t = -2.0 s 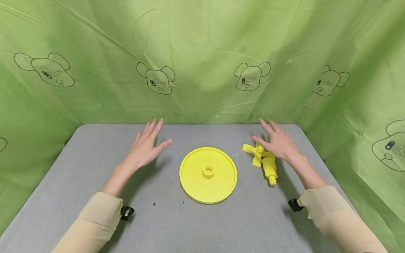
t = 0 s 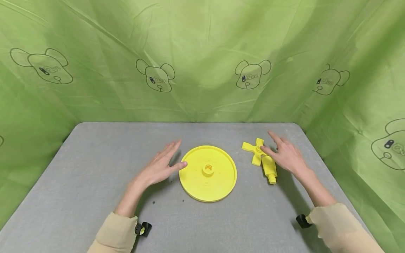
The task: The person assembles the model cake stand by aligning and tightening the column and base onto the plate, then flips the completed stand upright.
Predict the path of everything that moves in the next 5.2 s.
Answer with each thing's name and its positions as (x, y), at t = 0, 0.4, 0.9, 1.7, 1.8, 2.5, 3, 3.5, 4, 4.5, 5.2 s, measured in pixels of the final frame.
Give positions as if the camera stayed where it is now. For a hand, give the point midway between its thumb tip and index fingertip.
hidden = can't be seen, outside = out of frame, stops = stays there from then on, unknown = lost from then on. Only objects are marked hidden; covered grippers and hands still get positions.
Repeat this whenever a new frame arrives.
yellow threaded column: (270, 168) (270, 168) (270, 168) (270, 168) (270, 168) (270, 168) (267, 163) (259, 155) (248, 152) (237, 150) (224, 150)
right hand: (266, 139) (266, 142) (265, 149) (265, 155) (265, 156) (266, 156) (265, 151) (256, 143) (245, 140) (235, 139) (223, 142)

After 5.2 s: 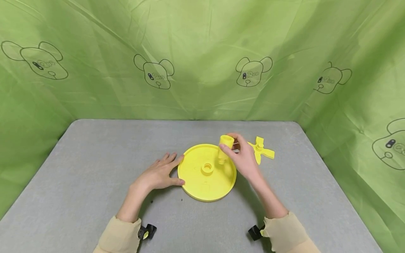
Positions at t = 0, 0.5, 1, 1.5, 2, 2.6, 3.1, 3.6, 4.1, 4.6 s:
yellow threaded column: (225, 149) (217, 152) (212, 155) (209, 159) stops
right hand: (223, 141) (214, 146) (209, 151) (206, 156) (205, 159) (208, 153) (208, 156) (208, 155) (207, 154) (206, 158)

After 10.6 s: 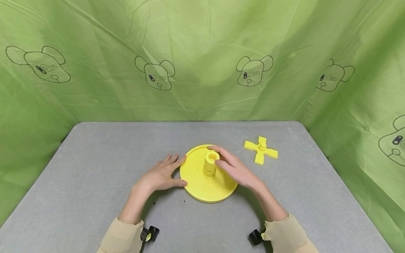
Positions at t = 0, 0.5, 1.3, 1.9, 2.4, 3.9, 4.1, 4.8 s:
right hand: (210, 155) (209, 158) (208, 159) (211, 155) (229, 152) (261, 152) (261, 155) (260, 156)

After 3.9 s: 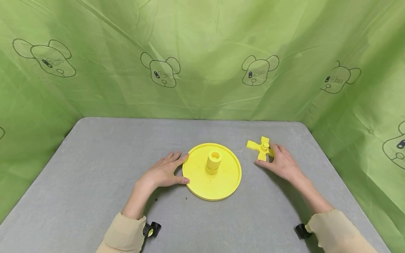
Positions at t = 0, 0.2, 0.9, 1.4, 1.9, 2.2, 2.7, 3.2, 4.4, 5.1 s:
yellow cross-shaped base: (264, 149) (264, 149) (264, 149) (266, 147) (268, 142) (268, 140) (269, 137) (269, 133) (234, 141) (224, 149)
right hand: (264, 152) (263, 154) (263, 156) (266, 151) (268, 140) (269, 135) (269, 131) (270, 124) (229, 127) (213, 137)

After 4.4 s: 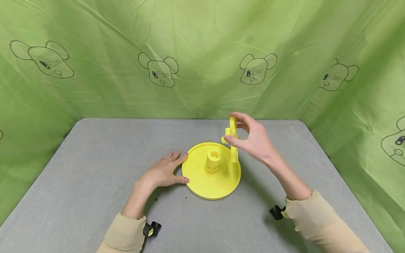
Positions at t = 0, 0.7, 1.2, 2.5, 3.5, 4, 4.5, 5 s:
yellow cross-shaped base: (232, 139) (222, 148) (218, 151) stops
right hand: (227, 126) (211, 137) (205, 142) (200, 142) (229, 149) (231, 156) (226, 162) (226, 165)

